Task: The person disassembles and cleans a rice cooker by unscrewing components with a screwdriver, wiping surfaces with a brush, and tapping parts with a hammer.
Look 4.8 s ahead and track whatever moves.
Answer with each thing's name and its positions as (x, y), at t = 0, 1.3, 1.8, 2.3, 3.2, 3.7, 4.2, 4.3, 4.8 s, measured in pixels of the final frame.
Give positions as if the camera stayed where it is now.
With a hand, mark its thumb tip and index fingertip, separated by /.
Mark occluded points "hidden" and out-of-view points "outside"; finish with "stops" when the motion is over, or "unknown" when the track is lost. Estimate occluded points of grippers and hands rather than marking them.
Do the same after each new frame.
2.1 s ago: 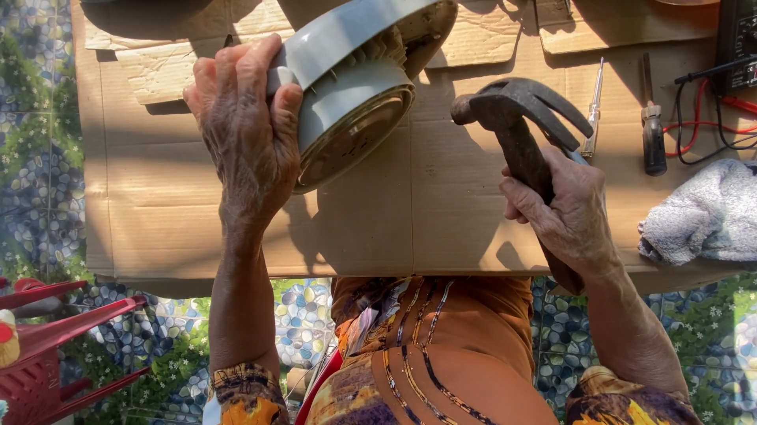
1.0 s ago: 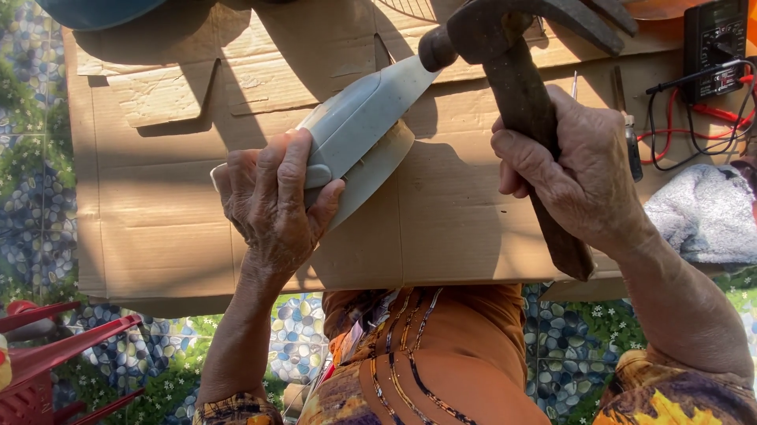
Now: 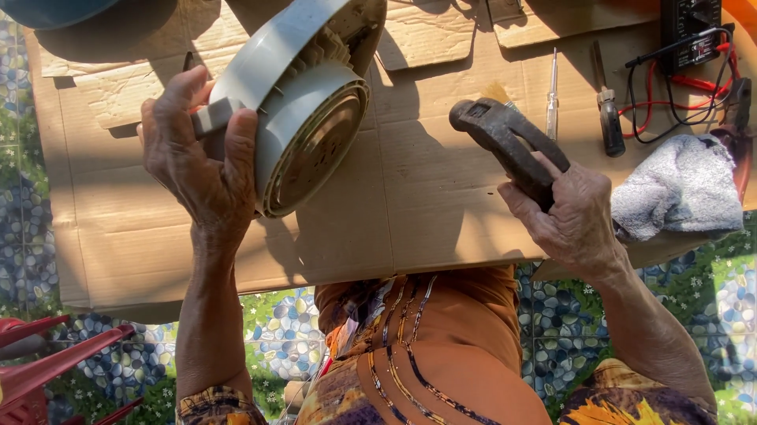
white rice cooker lid with metal inner plate: (302, 106) (327, 131) (319, 130) (329, 136) (367, 172) (365, 175) (371, 176) (369, 174) (363, 164)
claw hammer with wooden handle: (520, 163) (516, 195) (525, 207) (519, 206) (483, 138) (493, 145) (487, 136) (498, 134) (517, 136)
left hand: (239, 110)/(204, 77) (255, 74)/(265, 81) (251, 78)/(261, 93) (246, 91)/(256, 86) (328, 127)/(322, 111) (326, 123)/(320, 110) (331, 122)/(322, 115) (330, 120)/(322, 114) (302, 110)/(300, 115)
right hand: (502, 188)/(515, 152) (504, 215)/(522, 197) (506, 206)/(514, 183) (500, 207)/(511, 185) (481, 163)/(481, 134) (487, 167)/(492, 139) (485, 155)/(487, 132) (495, 162)/(499, 131) (510, 159)/(518, 159)

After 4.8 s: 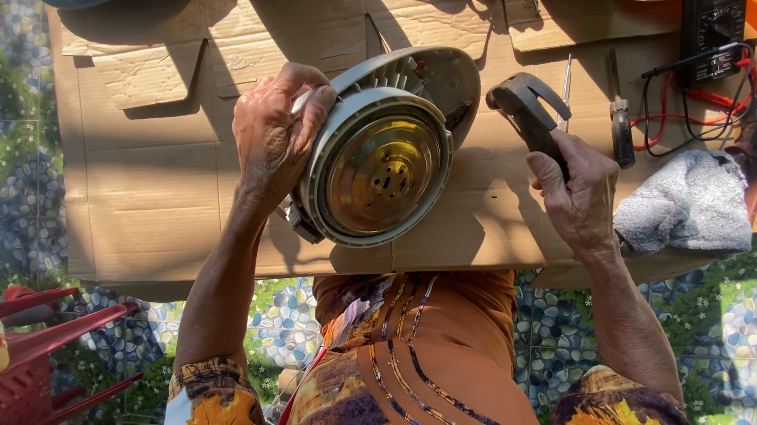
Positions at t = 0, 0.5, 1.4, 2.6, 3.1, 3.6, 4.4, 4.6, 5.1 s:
white rice cooker lid with metal inner plate: (383, 150) (388, 150) (405, 163) (398, 149) (399, 146) (393, 145) (400, 106) stops
claw hammer with wooden handle: (538, 132) (499, 143) (559, 161) (551, 168) (501, 165) (509, 161) (497, 152) (495, 150) (474, 141)
left hand: (328, 92)/(325, 98) (335, 89)/(328, 93) (387, 110)/(371, 103) (345, 80)/(347, 87) (364, 104)/(347, 86) (354, 96)/(341, 86) (397, 45)/(372, 37) (373, 44)/(351, 20) (388, 56)/(350, 27)
right hand: (530, 154)/(538, 155) (499, 162)/(505, 138) (540, 185)/(543, 163) (549, 185)/(535, 182) (501, 183)/(485, 183) (509, 178)/(493, 161) (502, 170)/(492, 158) (494, 160)/(481, 158) (472, 160)/(461, 144)

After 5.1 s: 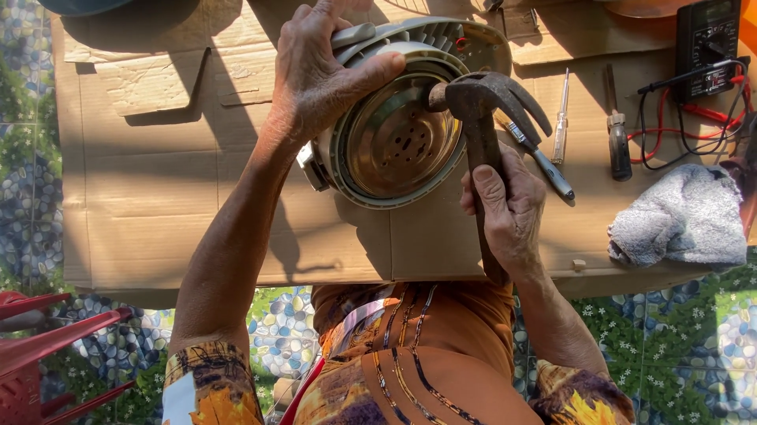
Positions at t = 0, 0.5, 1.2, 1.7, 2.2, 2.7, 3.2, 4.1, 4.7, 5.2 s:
white rice cooker lid with metal inner plate: (405, 113) (405, 113) (408, 109) (408, 109) (379, 105) (369, 108) stops
claw hammer with wooden handle: (483, 148) (516, 187) (455, 185) (492, 180) (517, 186) (518, 173) (218, 157) (213, 178) (194, 170) (194, 170)
left hand: (401, 62)/(363, 33) (393, 56)/(364, 27) (401, 48)/(360, 44) (409, 43)/(380, 16) (337, 35)/(330, 50) (466, 270)/(455, 188) (285, 216)/(263, 209) (227, 202)/(216, 180) (264, 192)/(235, 167) (545, 303)/(595, 299)
right hand: (480, 166)/(468, 151) (503, 212)/(494, 189) (461, 217)/(447, 216) (490, 193)/(480, 176) (514, 196)/(502, 176) (506, 211)/(489, 170) (412, 214)/(395, 184) (473, 196)/(461, 190) (487, 189)/(476, 181) (493, 196)/(481, 190)

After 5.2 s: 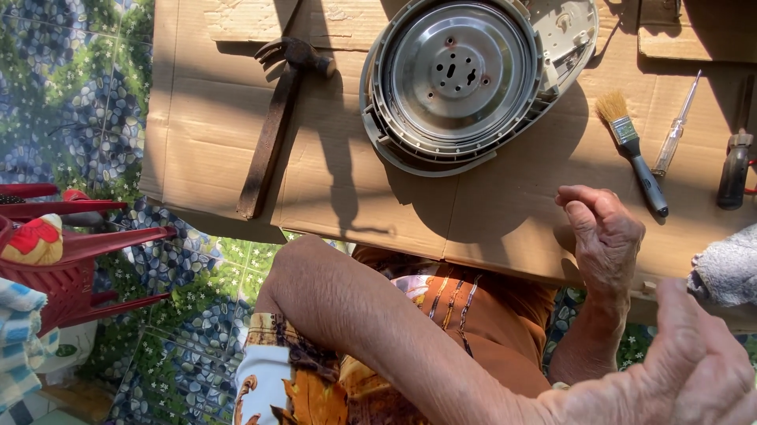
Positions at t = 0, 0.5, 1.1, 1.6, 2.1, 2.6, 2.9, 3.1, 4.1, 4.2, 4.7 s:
white rice cooker lid with metal inner plate: (470, 77) (470, 77) (462, 75) (455, 73) (462, 79) (510, 92) (531, 99) (541, 106) (523, 115) stops
small paintbrush with grey handle: (630, 150) (630, 150) (630, 150) (630, 150) (630, 150) (622, 146) (620, 153) (663, 155) (590, 198) (523, 222) (600, 176)
left hand: (640, 331)/(705, 341) (605, 399)/(620, 393) (393, 8)/outside (364, 13)/(361, 60) (382, 23)/(372, 39) (462, 68)/(443, 52) (493, 102)/(471, 77) (508, 111)/(486, 89) (492, 100)/(484, 77) (491, 103)/(481, 81) (489, 109)/(478, 86)
right hand: (575, 199)/(561, 190) (565, 205)/(553, 195) (586, 197)/(597, 167) (496, 171)/(534, 134) (542, 162)/(571, 138) (619, 180)/(637, 160) (628, 192)/(630, 172) (661, 200)/(674, 188) (616, 230)/(614, 214) (562, 246)/(559, 227) (620, 207)/(626, 193)

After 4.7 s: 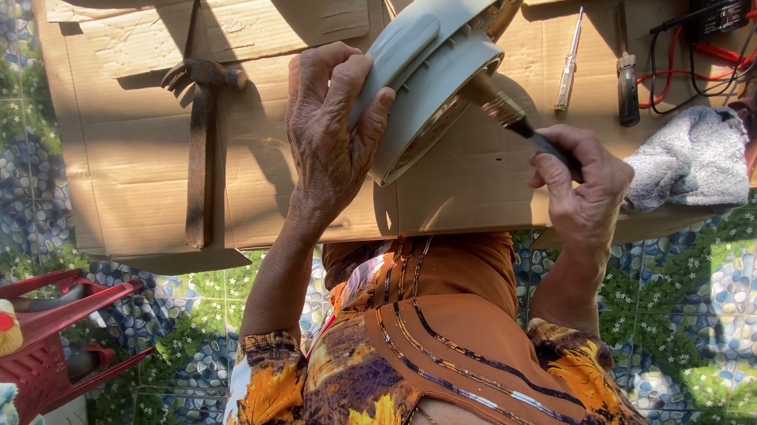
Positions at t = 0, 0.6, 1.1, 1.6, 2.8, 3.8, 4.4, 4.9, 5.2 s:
white rice cooker lid with metal inner plate: (428, 80) (435, 74) (433, 76) (439, 69) (424, 69) (431, 66) (436, 60) (445, 62) (442, 63)
small paintbrush with grey handle: (518, 125) (520, 126) (498, 135) (529, 120) (505, 131) (444, 204) (450, 177) (500, 78) outside
left hand: (386, 86)/(370, 66) (388, 86)/(374, 67) (387, 79)/(369, 60) (386, 76)/(371, 62) (368, 81)/(355, 56) (351, 87)/(341, 42) (350, 89)/(343, 42) (364, 93)/(359, 49) (361, 88)/(353, 46)
right hand: (542, 150)/(544, 135) (536, 153)/(539, 136) (517, 162)/(522, 146) (545, 155)/(549, 136) (523, 166)/(531, 144) (474, 221)/(467, 199) (476, 197)/(477, 173) (556, 102)/(563, 66) (658, 2)/outside

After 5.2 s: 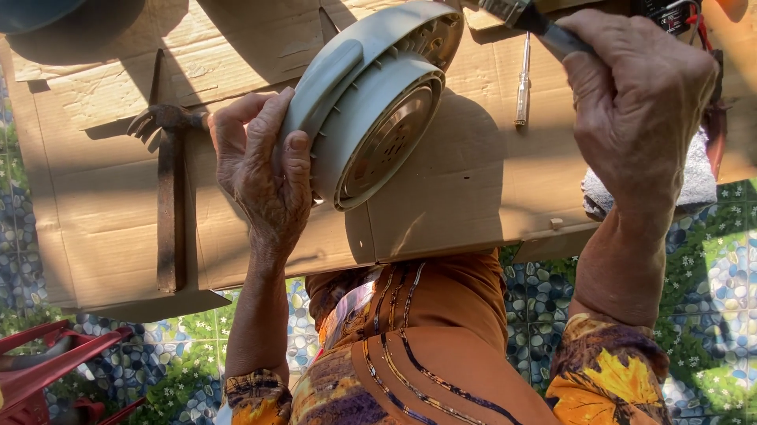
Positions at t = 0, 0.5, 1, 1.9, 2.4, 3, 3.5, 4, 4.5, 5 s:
white rice cooker lid with metal inner plate: (369, 100) (368, 102) (366, 101) (369, 106) (366, 105) (352, 105) (345, 99) (346, 97) (350, 101) (345, 96)
small paintbrush with grey handle: (530, 19) (478, 70) (480, 88) (365, 226) (446, 170) (464, 150) (432, 162) (491, 127) (386, 237) (456, 118)
left hand: (293, 130)/(286, 92) (291, 132)/(282, 93) (282, 128)/(276, 92) (265, 133)/(281, 89) (280, 117)/(268, 83) (248, 69)/(250, 41) (233, 69)/(236, 50) (237, 75)/(240, 49) (244, 80)/(243, 53) (237, 89)/(235, 56)
right hand: (555, 33)/(557, 17) (514, 93)/(497, 90) (513, 108)/(511, 113) (409, 244)/(385, 216) (467, 199)/(469, 183) (489, 173)/(486, 161) (458, 188)/(455, 170) (501, 164)/(513, 143) (418, 255)/(409, 233) (477, 167)/(476, 141)

